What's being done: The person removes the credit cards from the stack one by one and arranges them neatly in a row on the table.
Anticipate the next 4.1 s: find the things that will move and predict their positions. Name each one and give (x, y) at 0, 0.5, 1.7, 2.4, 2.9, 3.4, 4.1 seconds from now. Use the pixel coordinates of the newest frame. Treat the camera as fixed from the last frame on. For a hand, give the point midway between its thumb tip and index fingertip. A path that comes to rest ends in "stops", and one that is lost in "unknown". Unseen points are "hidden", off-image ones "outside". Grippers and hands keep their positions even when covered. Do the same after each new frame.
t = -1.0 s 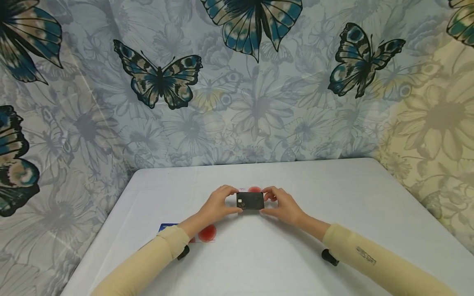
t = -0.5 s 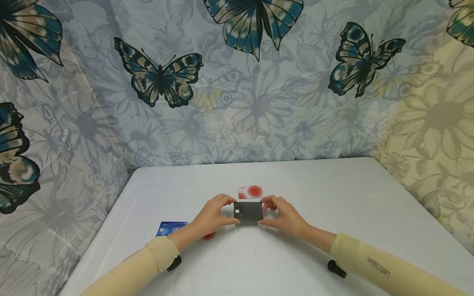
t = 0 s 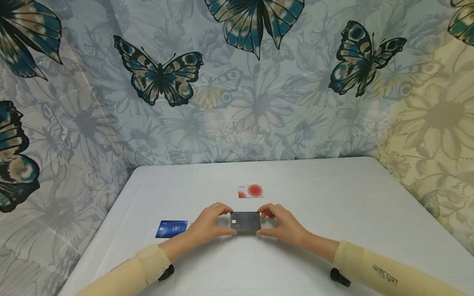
plain black credit card: (245, 221) (240, 228) (232, 229) stops
left hand: (241, 224) (236, 230) (228, 231) (228, 232) (228, 232) (230, 231) (247, 236)
right hand: (264, 224) (259, 229) (250, 231) (250, 232) (250, 232) (252, 231) (264, 232)

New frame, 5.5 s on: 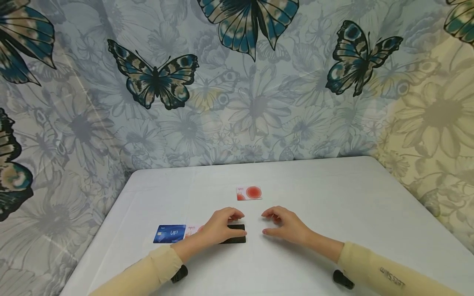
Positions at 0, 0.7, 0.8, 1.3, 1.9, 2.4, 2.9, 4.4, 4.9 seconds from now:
white card with red circles: (249, 193) (249, 193) (249, 193) (249, 193) (248, 193) (248, 193) (249, 193) (251, 194) (253, 203)
left hand: (252, 225) (248, 204) (248, 202) (245, 194) (246, 195) (246, 195) (246, 194) (247, 196) (250, 205)
right hand: (270, 225) (268, 203) (268, 201) (267, 193) (265, 193) (265, 194) (265, 193) (268, 196) (272, 204)

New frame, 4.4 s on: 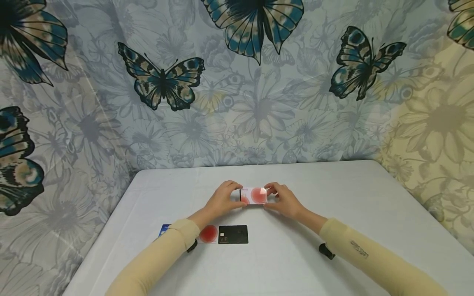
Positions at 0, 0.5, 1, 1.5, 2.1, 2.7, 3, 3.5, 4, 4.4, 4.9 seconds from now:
white card with red circles: (254, 196) (257, 204) (259, 214) (261, 224) (263, 233) stops
left hand: (251, 197) (253, 206) (255, 215) (256, 225) (258, 235) stops
right hand: (271, 197) (275, 206) (277, 216) (280, 225) (282, 235) stops

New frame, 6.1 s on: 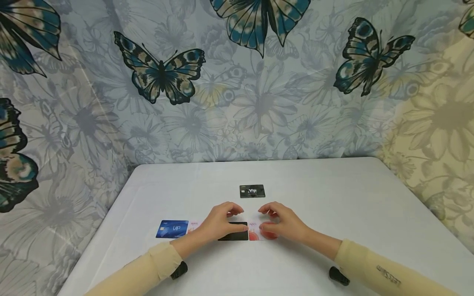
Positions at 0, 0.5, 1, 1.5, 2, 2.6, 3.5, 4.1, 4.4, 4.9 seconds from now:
left hand: (252, 220) (251, 206) (250, 196) (248, 192) (249, 192) (248, 192) (249, 191) (249, 191) (249, 191) (249, 195)
right hand: (267, 220) (269, 205) (269, 194) (269, 191) (268, 191) (268, 191) (267, 191) (267, 190) (267, 190) (269, 195)

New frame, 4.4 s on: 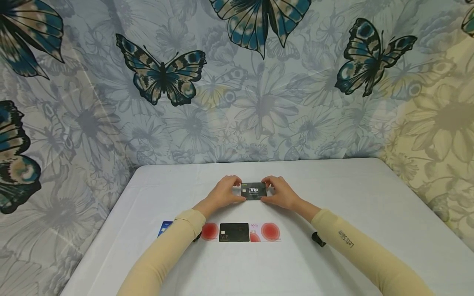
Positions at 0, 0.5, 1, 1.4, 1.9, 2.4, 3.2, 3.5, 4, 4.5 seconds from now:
black card with white Vip lettering: (253, 191) (254, 194) (256, 205) (261, 219) (266, 229) (277, 233) (298, 230) stops
left hand: (250, 192) (250, 197) (250, 207) (254, 222) (257, 232) (270, 236) (290, 232) stops
right hand: (268, 191) (270, 196) (272, 207) (278, 220) (281, 230) (293, 233) (313, 229) stops

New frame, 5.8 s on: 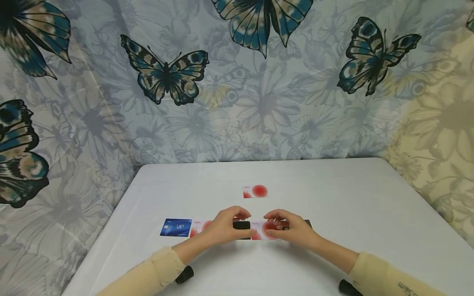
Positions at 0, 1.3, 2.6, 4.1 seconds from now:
left hand: (259, 225) (252, 226) (252, 193) (253, 192)
right hand: (273, 227) (267, 224) (272, 191) (272, 191)

